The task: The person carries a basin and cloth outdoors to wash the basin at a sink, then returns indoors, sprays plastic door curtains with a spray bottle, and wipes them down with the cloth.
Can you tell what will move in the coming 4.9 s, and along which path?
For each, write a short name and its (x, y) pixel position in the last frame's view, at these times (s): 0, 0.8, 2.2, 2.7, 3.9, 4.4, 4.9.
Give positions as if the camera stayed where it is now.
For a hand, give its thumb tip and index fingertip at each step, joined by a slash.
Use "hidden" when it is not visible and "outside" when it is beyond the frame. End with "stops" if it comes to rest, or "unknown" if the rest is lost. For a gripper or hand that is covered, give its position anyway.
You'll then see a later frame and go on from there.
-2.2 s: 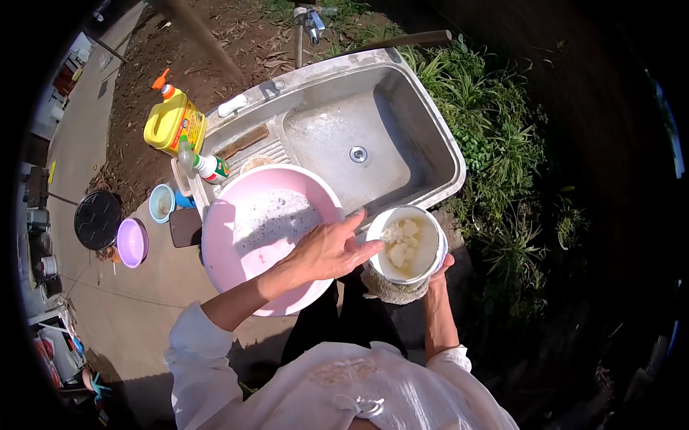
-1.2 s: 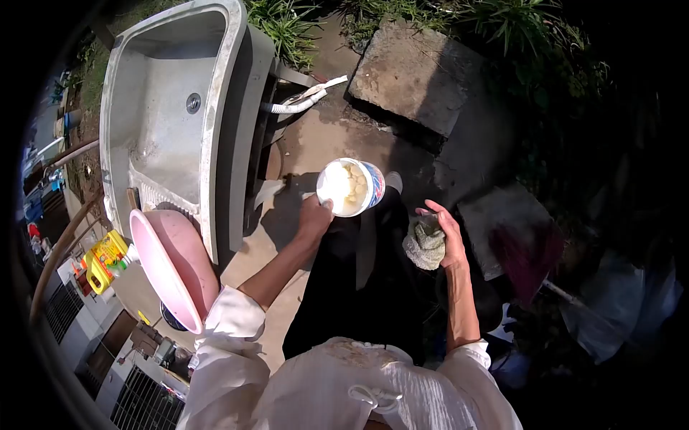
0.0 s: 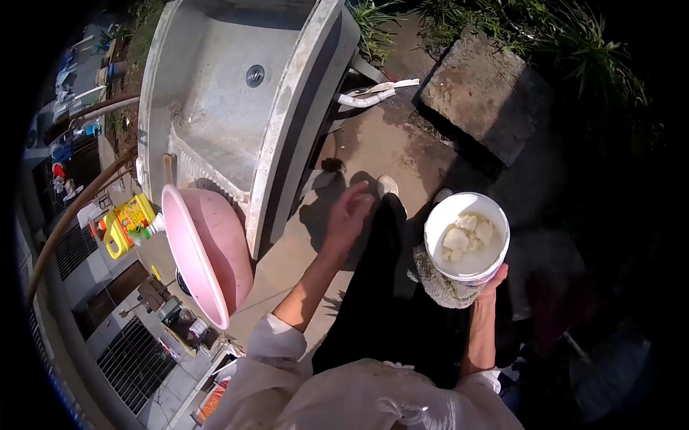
grey-green cloth: (444, 284) (443, 275) hidden (273, 232) (481, 329) (462, 254) (475, 242)
white tub with blue label: (467, 239) (474, 245) hidden (274, 143) (501, 301) (402, 183) (312, 119)
round tub lid: hidden hidden (185, 188) (180, 179) (482, 294) (364, 180) (288, 117)
left hand: (366, 197)/(366, 185) (370, 190)/(360, 175) (177, 200)/(170, 178) (170, 196)/(159, 169) (476, 336)/(535, 279) (395, 187)/(372, 156) (312, 114)/(297, 119)

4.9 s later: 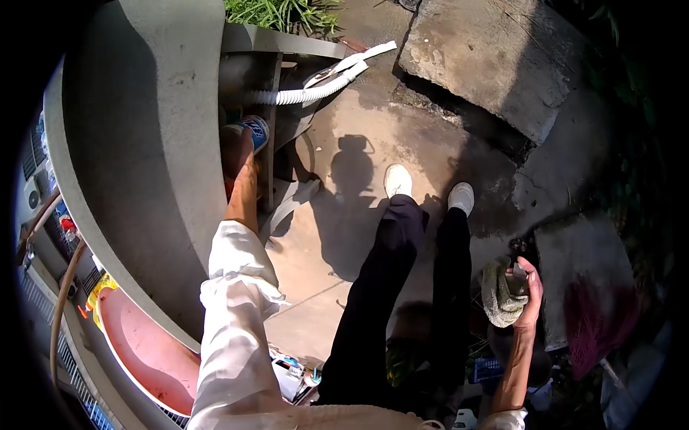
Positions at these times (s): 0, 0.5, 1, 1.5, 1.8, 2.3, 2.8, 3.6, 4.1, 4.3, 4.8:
pink plastic basin: (145, 353) (145, 353) (145, 353) (149, 350) (121, 338) (71, 313) (51, 319) hidden hidden hidden hidden
grey-green cloth: (503, 292) (464, 313) outside (164, 408) (134, 415) (95, 417) hidden hidden hidden hidden hidden
left hand: (244, 130)/(235, 139) (301, 159)/(278, 162) outside (155, 316)/(151, 310) (125, 295)/(123, 282) (78, 245)/(82, 231) (65, 269)/(60, 254) (41, 263)/(39, 251) unknown
right hand: (534, 271)/(521, 259) (515, 288)/(490, 263) outside (131, 373)/(134, 364) (100, 375)/(100, 369) unknown

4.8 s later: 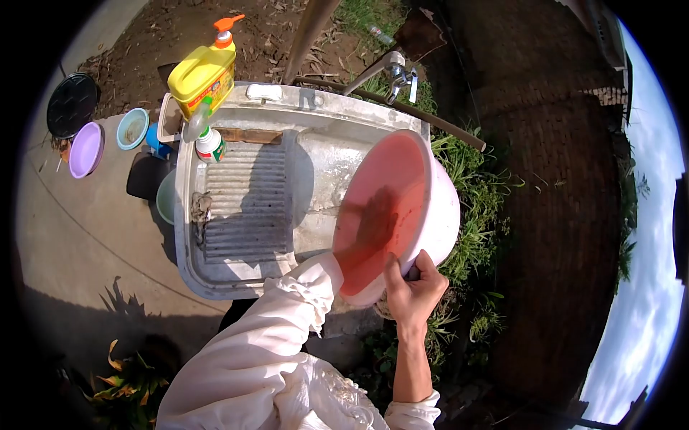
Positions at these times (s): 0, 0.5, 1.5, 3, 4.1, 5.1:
pink plastic basin: (395, 215) (396, 222) (423, 179) (432, 188) (408, 166) (417, 178)
grey-green cloth: (383, 310) (399, 281) (417, 245) hidden (412, 232) (413, 240)
left hand: (396, 216)/(394, 196) (398, 161)/(409, 135) (399, 102)/(411, 85) (416, 189)/(408, 171) (418, 85)/(411, 78) (423, 92)/(401, 56)
right hand: (395, 254)/(404, 273) (437, 265)/(434, 262) (436, 213)/(434, 207) (459, 230)/(460, 236) (429, 201)/(426, 195) (433, 208)/(432, 203)

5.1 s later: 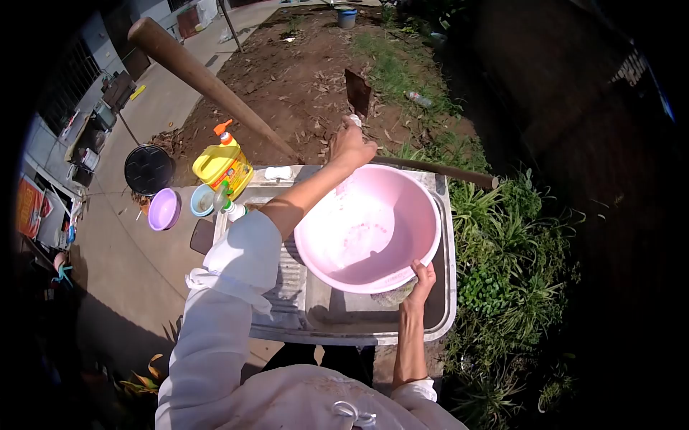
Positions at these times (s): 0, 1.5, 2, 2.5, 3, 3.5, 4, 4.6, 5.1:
pink plastic basin: (367, 228) (351, 226) (351, 219) (353, 229) (309, 257) (279, 277) (271, 278) stops
grey-green cloth: (394, 296) (376, 294) (375, 286) (374, 291) (337, 319) (301, 348) (294, 355) (254, 369) (210, 279)
yellow detergent pump bottle: (223, 169) (223, 169) (223, 169) (223, 169) (223, 169) (221, 167) (225, 170) (180, 225) (186, 241)
chrome faucet handle: (361, 138) (348, 146) (367, 145) (354, 139) (338, 144) stops
left hand: (369, 143)/(344, 117) (346, 155)/(361, 128) (371, 156)/(351, 139) (358, 143)/(353, 139) (261, 156)/(265, 139) (214, 153)/(207, 140) (219, 157)/(214, 147) (170, 224)/(172, 206) (182, 246)/(186, 228)
right hand: (416, 260)/(415, 255) (400, 259)/(400, 251) (403, 250)/(402, 241) (399, 257)/(398, 248) (355, 282)/(353, 274) (312, 317)/(310, 314) (303, 328)/(301, 334) (254, 340)/(258, 341) (178, 252)/(190, 231)

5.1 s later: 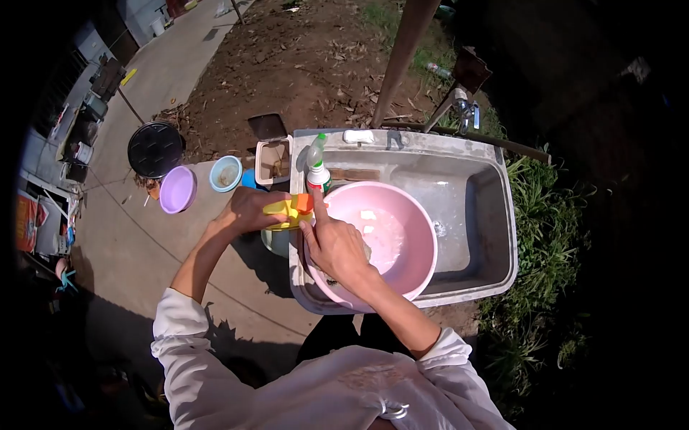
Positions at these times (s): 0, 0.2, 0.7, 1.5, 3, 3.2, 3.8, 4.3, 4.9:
grey-green cloth: (364, 254) (319, 258) (280, 273) (249, 242) (237, 200) (238, 205) (228, 212) (228, 215) (239, 217)
yellow detergent pump bottle: (281, 213) (284, 213) (286, 208) (280, 201) (291, 196) (287, 196) (285, 200) stops
left hand: (282, 220)/(285, 197) (285, 220)/(289, 199) (277, 206)/(279, 193) (337, 184)/(322, 198) (333, 176)/(324, 183) (337, 179)/(324, 187) (332, 176)/(318, 185) (328, 170)/(314, 181) (338, 172)/(321, 185)
right hand: (307, 225)/(321, 197) (303, 209)/(314, 196) (288, 224)/(284, 219) (283, 195)/(261, 194) (277, 195)/(257, 191) (276, 201)/(257, 195) (264, 206)/(251, 197) (268, 211)/(255, 205) (268, 206)/(257, 202)

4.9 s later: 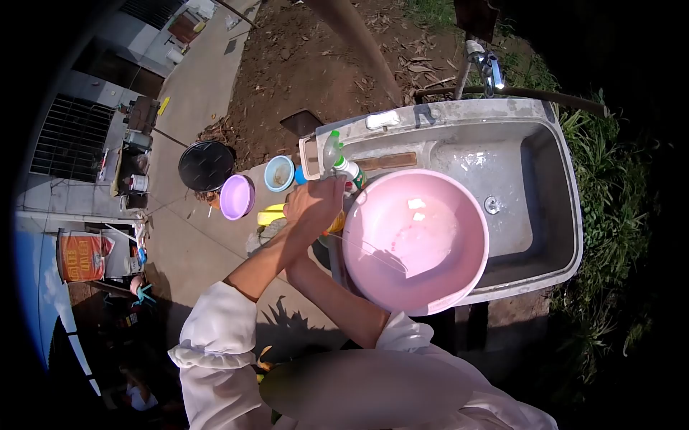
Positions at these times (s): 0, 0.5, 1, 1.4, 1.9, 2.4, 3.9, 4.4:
pink plastic basin: (416, 242) (416, 242) (416, 242) (416, 242) (416, 242) (416, 242) (430, 221) (454, 233)
grey-green cloth: (264, 235) (280, 230) (296, 227) (295, 266) (327, 281) (525, 324) (447, 317) (463, 331)
yellow detergent pump bottle: (298, 218) (293, 211) (301, 213) (312, 219) (268, 215) (309, 119) (303, 123) (303, 123)
left hand: (340, 178)/(330, 193) (365, 178)/(353, 191) (370, 182)/(360, 194) (284, 238)/(282, 231) (252, 200)/(254, 198) (295, 114)/(285, 110) (362, 220)/(357, 206) (379, 234)/(372, 215)
right hand: (289, 220)/(280, 216) (307, 212)/(299, 208) (316, 214)/(305, 208) (299, 218)/(286, 227) (327, 227)/(306, 245) (564, 296)/(545, 293) (467, 285)/(460, 279) (482, 301)/(486, 292)

